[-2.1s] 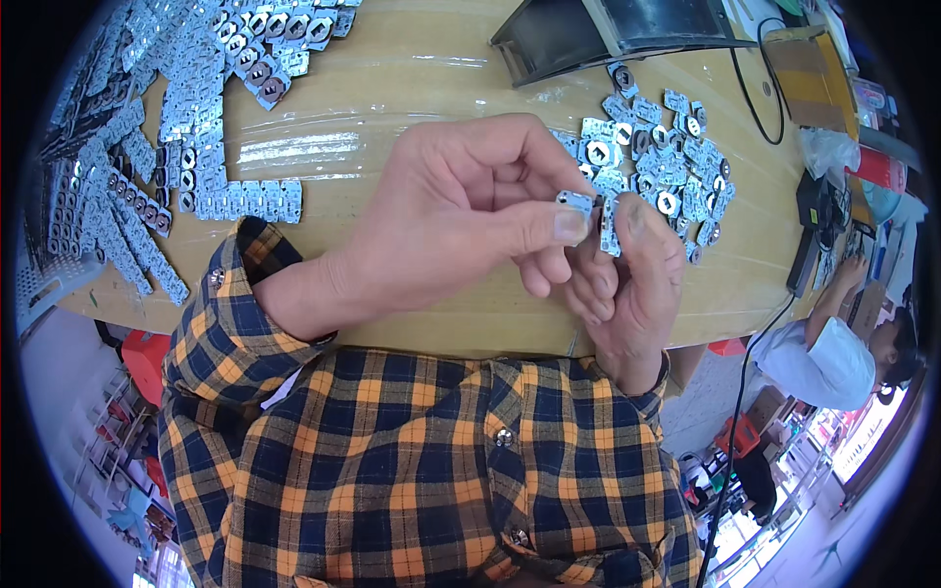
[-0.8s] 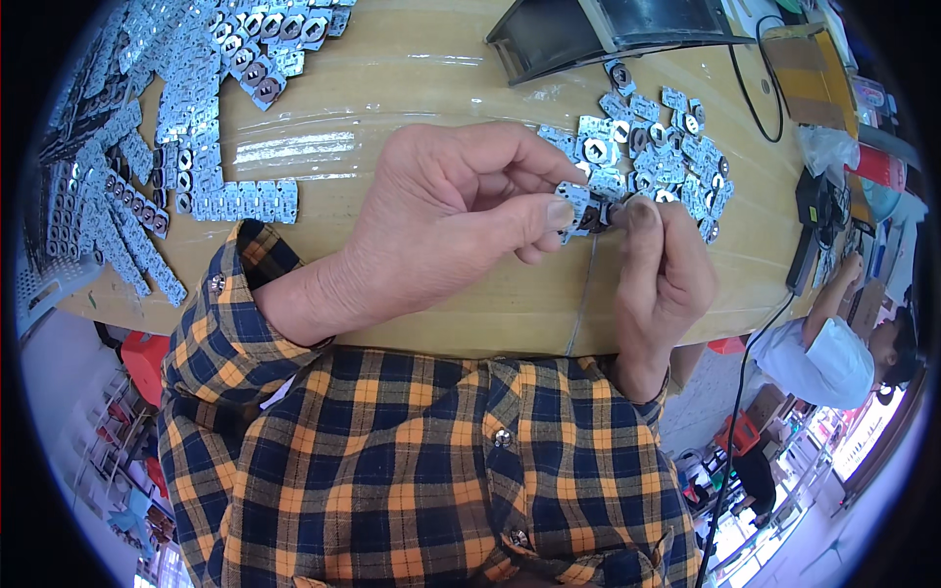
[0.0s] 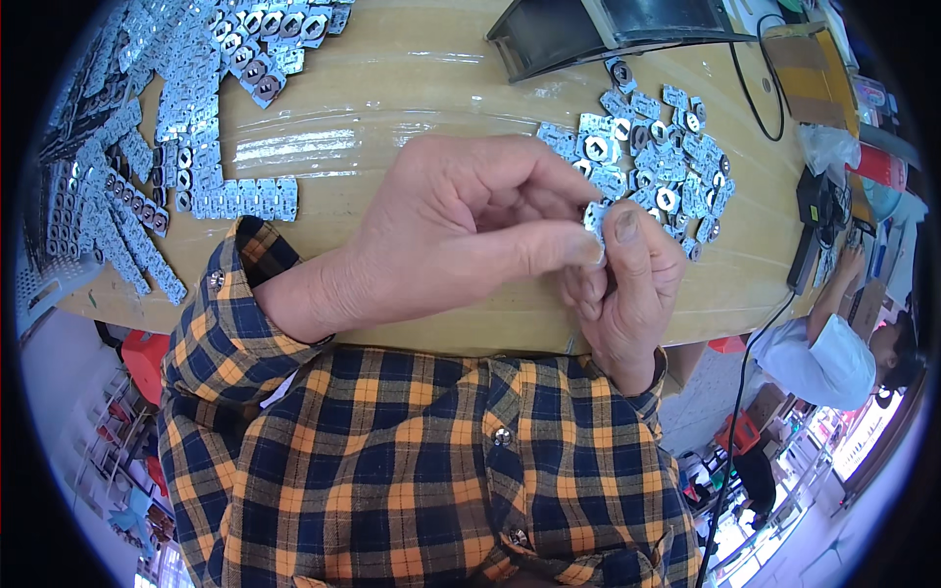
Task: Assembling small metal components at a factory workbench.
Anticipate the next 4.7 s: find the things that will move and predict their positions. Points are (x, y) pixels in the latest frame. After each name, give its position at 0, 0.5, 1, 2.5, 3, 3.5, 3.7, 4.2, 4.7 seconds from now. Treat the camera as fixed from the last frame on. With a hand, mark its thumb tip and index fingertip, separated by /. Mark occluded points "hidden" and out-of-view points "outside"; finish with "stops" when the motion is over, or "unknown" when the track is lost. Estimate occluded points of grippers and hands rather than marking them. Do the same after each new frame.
short metal plate strip: (594, 223) (549, 209) (508, 198) hidden hidden hidden hidden hidden hidden
strip of linked metal plates: hidden hidden hidden (565, 219) (550, 205) (561, 224) (568, 272) (513, 201) (516, 233)
left hand: (579, 248)/(594, 214) (564, 228)/(566, 187) (484, 205)/(485, 178) (516, 205)/(573, 186) (517, 206)/(548, 184) (525, 223)/(562, 207) (536, 263)/(566, 253) (529, 213)/(538, 197) (536, 250)/(544, 230)
right hand: (631, 208)/(592, 258) (649, 203)/(621, 240) (568, 232)/(557, 251) (611, 205)/(589, 240) (615, 202)/(589, 243) (612, 199)/(583, 241) (618, 200)/(591, 233) (629, 211)/(618, 233) (583, 252)/(579, 263)

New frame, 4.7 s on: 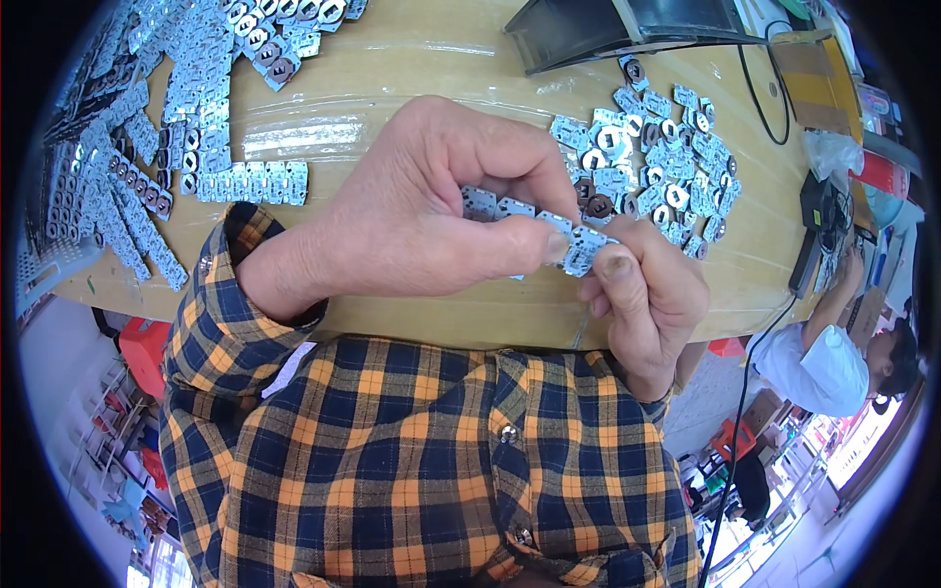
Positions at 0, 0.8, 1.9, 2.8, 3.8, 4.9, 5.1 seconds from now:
strip of linked metal plates: (535, 222) (533, 196) (545, 207) (538, 178) (546, 207) (571, 189) (561, 176)
left hand: (551, 241)/(560, 222) (573, 215)/(585, 184) (553, 207)/(589, 188) (558, 196)/(583, 175) (578, 223)/(590, 209) (546, 189)/(584, 170) (539, 182)/(574, 160)
right hand: (597, 245)/(592, 257) (650, 205)/(619, 241) (642, 208)/(615, 246) (621, 211)/(613, 236) (606, 235)/(590, 246) (631, 201)/(593, 238) (628, 203)/(590, 237)

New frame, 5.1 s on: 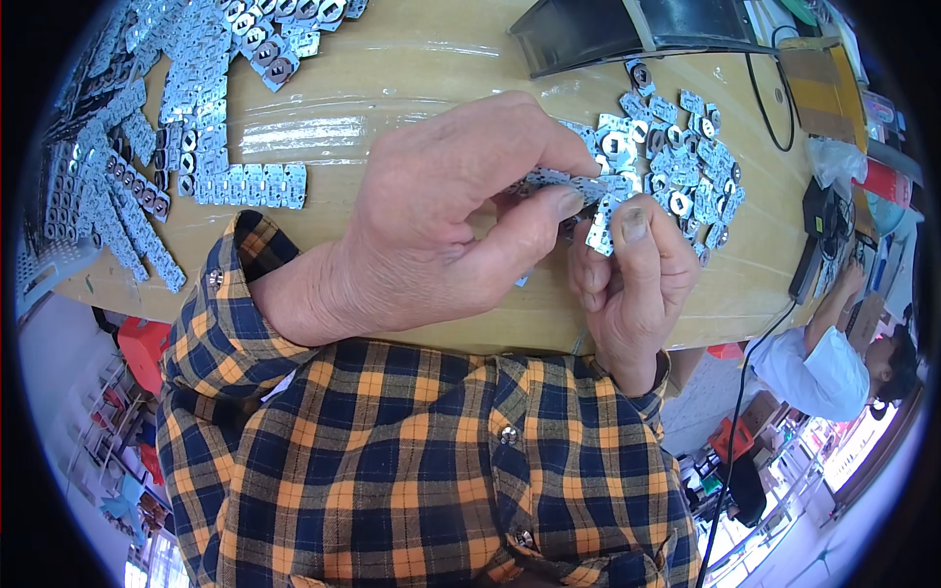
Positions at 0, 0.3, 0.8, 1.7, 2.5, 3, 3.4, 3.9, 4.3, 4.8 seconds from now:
strip of linked metal plates: (565, 184) (552, 169) (549, 148) (571, 183) (565, 206) (560, 209) (571, 206) (564, 167) (565, 184) (571, 201)
left hand: (542, 190)/(579, 168) (542, 181)/(573, 155) (534, 161)/(553, 134) (550, 191)/(585, 169) (573, 221)/(590, 201) (577, 226)/(592, 209) (573, 197)/(580, 184) (559, 179)/(589, 157) (541, 187)/(579, 166) (548, 205)/(582, 192)
right hand: (633, 212)/(592, 245) (619, 195)/(596, 226) (625, 159)/(609, 192) (631, 178)/(606, 214) (626, 235)/(609, 252) (610, 233)/(603, 248) (614, 220)/(594, 250) (639, 195)/(610, 241) (620, 200)/(594, 238) (629, 198)/(605, 232)

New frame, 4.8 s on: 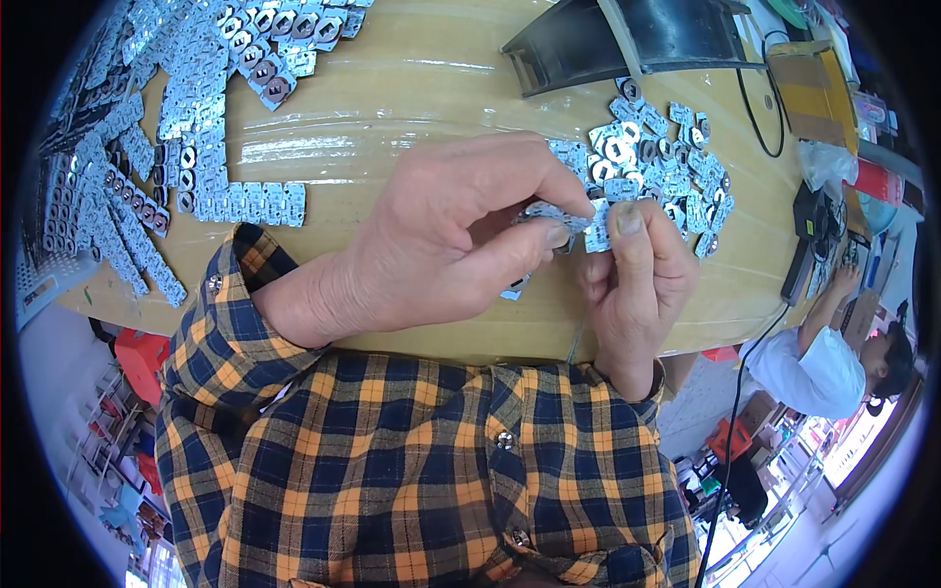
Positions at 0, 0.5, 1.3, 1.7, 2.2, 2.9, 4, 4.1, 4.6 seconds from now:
strip of linked metal plates: (562, 218) (570, 227) (582, 214) (578, 207) (566, 194) (586, 235) (620, 252) (619, 246) hidden
strip of linked metal plates: (250, 203) (250, 203) (250, 203) (250, 203) (250, 203) (250, 203) (250, 203) (250, 203) (349, 222)
left hand: (540, 222)/(572, 209) (560, 228)/(580, 204) (549, 217)/(590, 194) (538, 208)/(579, 187) (548, 209)/(566, 179) (569, 244)/(589, 216) (584, 268)/(575, 242) (587, 268)/(581, 241) (361, 213)/(367, 165)
right hand: (618, 213)/(595, 246) (601, 230)/(587, 245) (621, 213)/(592, 254) (609, 216)/(581, 258) (618, 222)/(611, 237) (608, 235)/(584, 260) (652, 234)/(629, 279) (653, 233)/(632, 279) (679, 230)/(649, 255)

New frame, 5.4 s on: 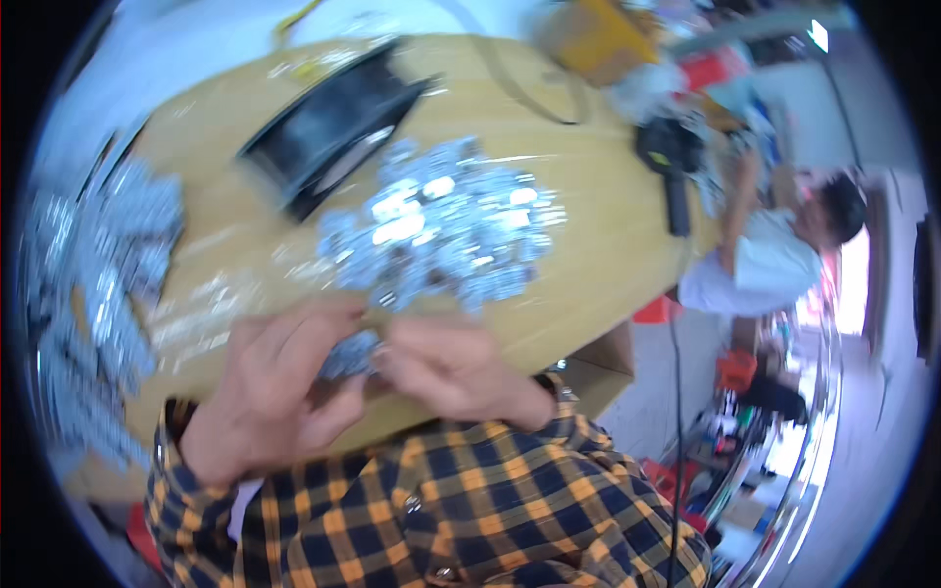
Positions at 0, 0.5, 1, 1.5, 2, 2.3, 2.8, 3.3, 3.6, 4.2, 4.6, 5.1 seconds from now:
strip of linked metal plates: (350, 354) (321, 365) (302, 354) (312, 349) (318, 340) (331, 353) (334, 343) (319, 331) (342, 313) (327, 303) (346, 313) (296, 299)
left hand: (345, 377)/(344, 332) (338, 388)/(334, 340) (320, 355)/(303, 345) (323, 355)/(314, 347) (327, 344)/(320, 330) (343, 365)/(343, 339) (346, 343)/(344, 336) (350, 341)/(351, 316) (334, 326)/(340, 300) (322, 314)/(332, 287) (336, 331)/(338, 310) (320, 300)/(327, 276)
right hand: (388, 351)/(406, 364) (364, 360)/(393, 358) (348, 351)/(380, 347) (356, 353)/(389, 349) (362, 328)/(383, 333) (372, 338)/(390, 343) (381, 341)/(392, 341) (405, 287)/(399, 314) (395, 292)/(396, 312) (396, 290)/(394, 311) (395, 288)/(401, 311) (412, 282)/(413, 282)

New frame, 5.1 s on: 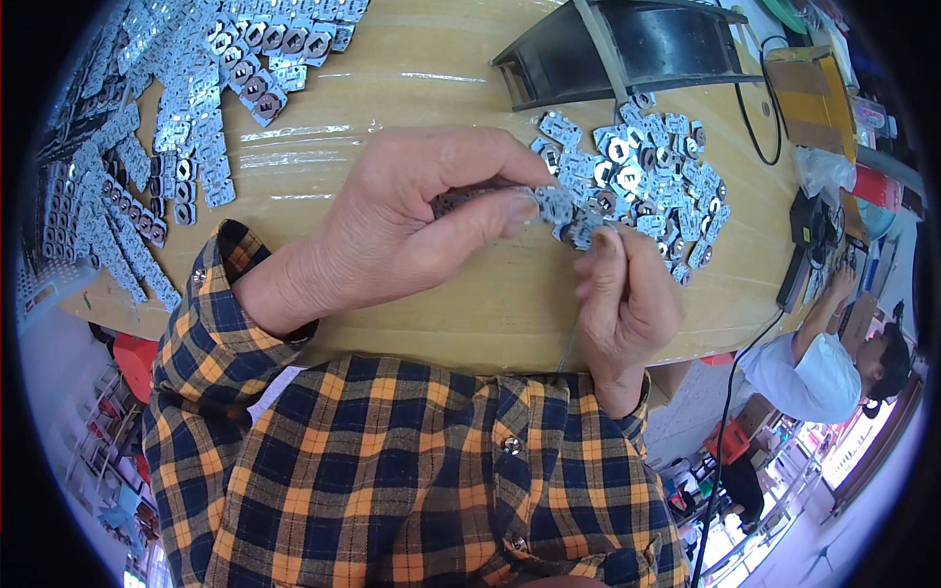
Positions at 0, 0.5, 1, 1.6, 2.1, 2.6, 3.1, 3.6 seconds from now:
strip of linked metal plates: (500, 196) (505, 236) (520, 260) (545, 244) (536, 242) (514, 235) (525, 247) (552, 240)
left hand: (517, 208)/(537, 186) (524, 252)/(536, 236) (530, 282)/(536, 257) (524, 241)/(553, 232) (521, 245)/(551, 234) (527, 239)/(563, 230) (546, 264)/(534, 250) (528, 238)/(558, 226)
right hand: (603, 236)/(600, 234) (571, 265)/(567, 269) (565, 281)/(561, 289) (591, 243)/(566, 272) (592, 240)/(574, 265) (594, 250)/(581, 269) (584, 257)/(565, 281) (600, 243)/(572, 274)

